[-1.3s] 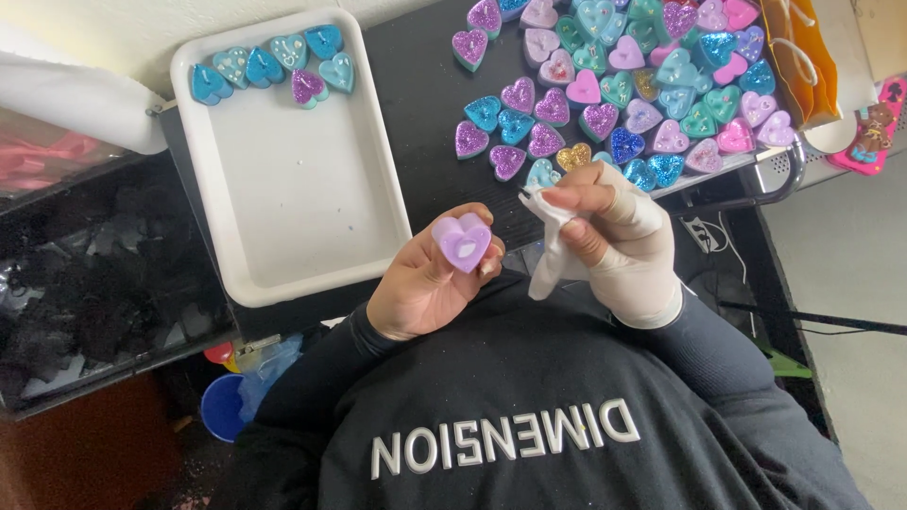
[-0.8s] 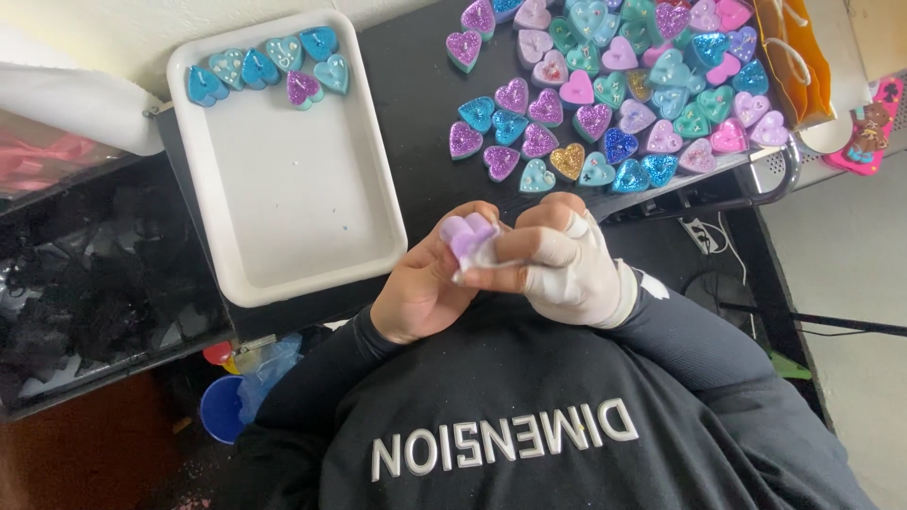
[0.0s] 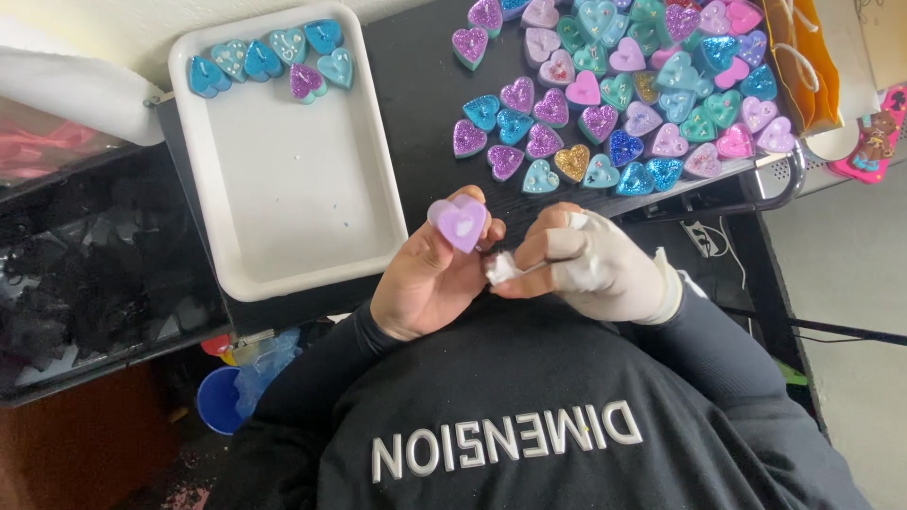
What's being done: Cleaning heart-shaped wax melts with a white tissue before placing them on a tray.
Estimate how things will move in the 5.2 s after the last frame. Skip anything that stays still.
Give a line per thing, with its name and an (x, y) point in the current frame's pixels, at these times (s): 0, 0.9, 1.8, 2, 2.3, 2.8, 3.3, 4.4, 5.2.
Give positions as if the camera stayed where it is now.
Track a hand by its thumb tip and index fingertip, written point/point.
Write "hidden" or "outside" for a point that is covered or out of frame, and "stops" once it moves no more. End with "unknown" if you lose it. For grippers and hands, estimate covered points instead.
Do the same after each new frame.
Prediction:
lilac heart-shaped wax melt: (458, 222) (430, 207) (268, 120) (270, 87) stops
purple glitter and mint heart-shaped wax melt: (506, 162) (506, 162) (506, 162) (506, 162) (506, 162) (506, 162) (506, 162) (506, 162) (467, 168)
white tissue: (503, 268) (466, 250) (525, 258) (530, 258) (540, 258) (610, 250) hidden (631, 164) (594, 156)
left hand: (438, 244)/(486, 201) (422, 229)/(444, 172) (289, 136)/(245, 120) (308, 102)/(245, 88) (308, 103)/(244, 79) (352, 181)/(293, 149) (463, 232)/(445, 211) (465, 230)/(449, 212) (464, 238)/(447, 216)
right hand: (537, 286)/(506, 283) (464, 255)/(452, 207) (530, 263)/(514, 259) (533, 263)/(518, 259) (543, 267)/(530, 260) (612, 242)/(610, 236) (663, 148)/(679, 131) (490, 197)/(529, 147) (467, 198)/(472, 141)

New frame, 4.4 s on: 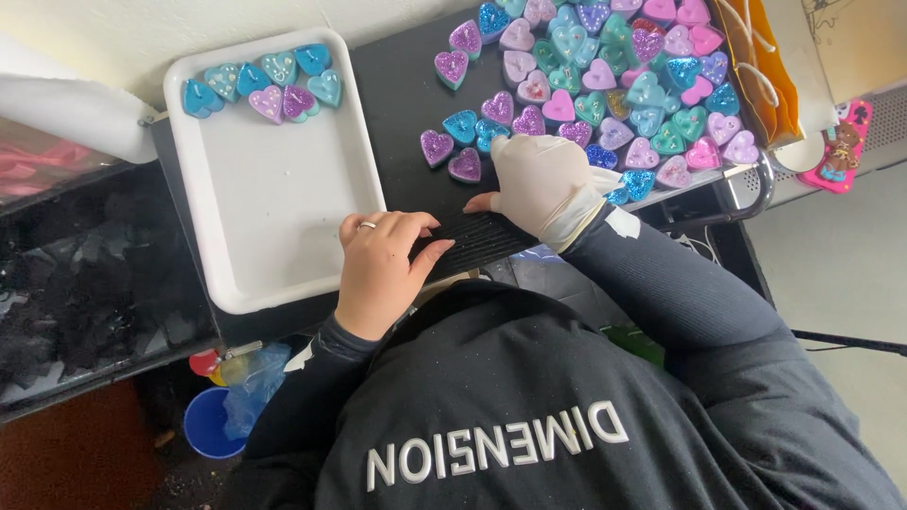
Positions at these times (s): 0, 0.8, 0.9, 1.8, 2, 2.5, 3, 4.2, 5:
purple glitter and mint heart-shaped wax melt: (465, 166) (450, 185) (450, 186) (433, 255) (426, 271) (473, 274) (460, 260) (440, 257) (454, 246)
white tissue: (605, 180) (570, 173) (566, 174) (536, 251) (556, 263) (504, 277) (487, 279) hidden (537, 233)
left hand: (449, 244)/(434, 227) (448, 251)/(432, 231) (448, 251)/(432, 232) (397, 252)/(447, 216) (379, 273)/(447, 241) (461, 308)/(466, 237) (469, 289)/(454, 235) (418, 287)/(455, 236) (445, 271)/(462, 228)
right hand: (474, 212)/(509, 165) (452, 213)/(455, 160) (451, 217)/(457, 159) (519, 310)/(517, 213) (542, 263)/(552, 224) (504, 265)/(485, 245) (489, 272)/(484, 259) (462, 291)/(452, 286) (513, 234)/(524, 229)

